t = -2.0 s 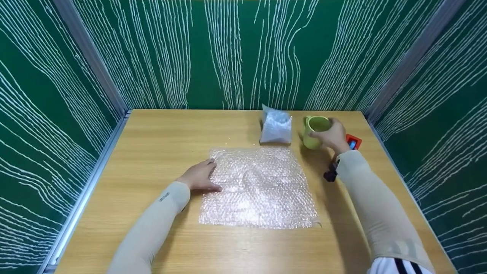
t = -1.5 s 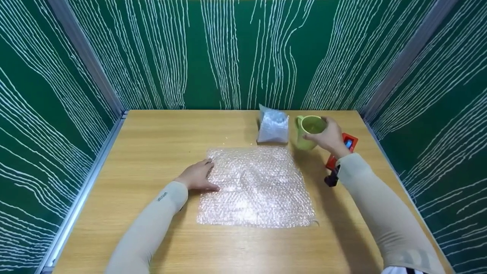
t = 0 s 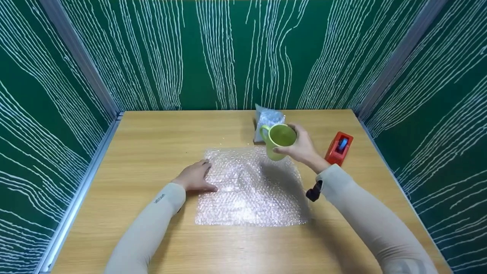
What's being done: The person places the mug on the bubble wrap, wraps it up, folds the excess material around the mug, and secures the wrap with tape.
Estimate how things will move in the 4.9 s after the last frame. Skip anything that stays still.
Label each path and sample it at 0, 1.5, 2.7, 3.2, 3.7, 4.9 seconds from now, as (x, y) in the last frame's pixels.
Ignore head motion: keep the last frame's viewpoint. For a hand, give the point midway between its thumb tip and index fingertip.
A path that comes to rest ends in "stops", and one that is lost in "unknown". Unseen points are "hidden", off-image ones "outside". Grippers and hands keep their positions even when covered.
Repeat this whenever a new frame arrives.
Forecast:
green mug: (279, 142) (258, 163) (258, 168) stops
right hand: (290, 136) (268, 159) (270, 162) (266, 163) stops

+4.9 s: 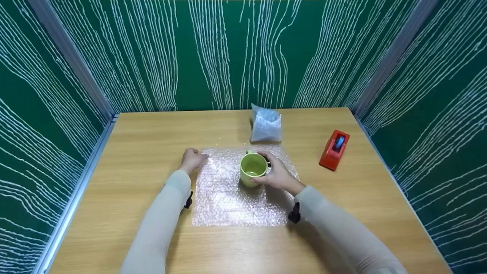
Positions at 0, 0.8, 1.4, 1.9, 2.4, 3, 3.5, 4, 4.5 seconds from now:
left hand: (213, 152) (218, 149) (224, 148) (238, 152) (250, 159) (256, 166) (250, 170) (246, 170) (250, 170)
right hand: (264, 165) (263, 164) (263, 164) (263, 164) (263, 164) (265, 150) (267, 153) (270, 155) (270, 164)

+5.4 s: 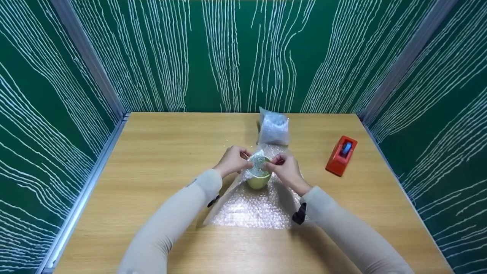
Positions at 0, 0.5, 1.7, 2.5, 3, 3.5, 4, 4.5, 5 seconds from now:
right hand: (278, 164) (291, 170) (307, 216) (315, 200) (312, 185) (302, 179) (286, 166) (276, 159) (270, 160)

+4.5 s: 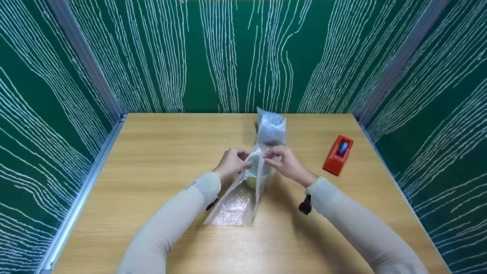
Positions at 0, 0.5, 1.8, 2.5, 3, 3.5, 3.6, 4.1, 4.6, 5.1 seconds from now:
right hand: (274, 158) (267, 159) (274, 164) (269, 175) (276, 168) (285, 165) (283, 165) (277, 162) (274, 158) (272, 158)

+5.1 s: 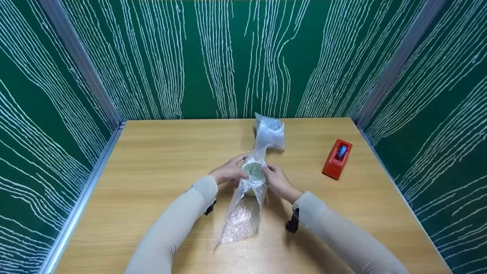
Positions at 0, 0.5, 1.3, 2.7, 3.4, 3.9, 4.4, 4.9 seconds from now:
right hand: (271, 164) (270, 163) (284, 167) (281, 156) (277, 157) (272, 164) (271, 167) (269, 167)

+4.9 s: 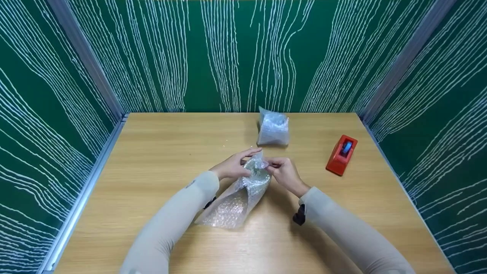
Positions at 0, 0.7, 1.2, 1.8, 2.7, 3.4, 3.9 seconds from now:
green mug: (257, 174) (258, 174) (258, 173) (258, 173) (262, 167) stops
bubble wrap sheet: (244, 190) (245, 190) (245, 189) (246, 190) (251, 182) (258, 184) (261, 186)
right hand: (273, 162) (274, 160) (273, 161) (274, 163) (278, 152) (273, 149) (269, 148)

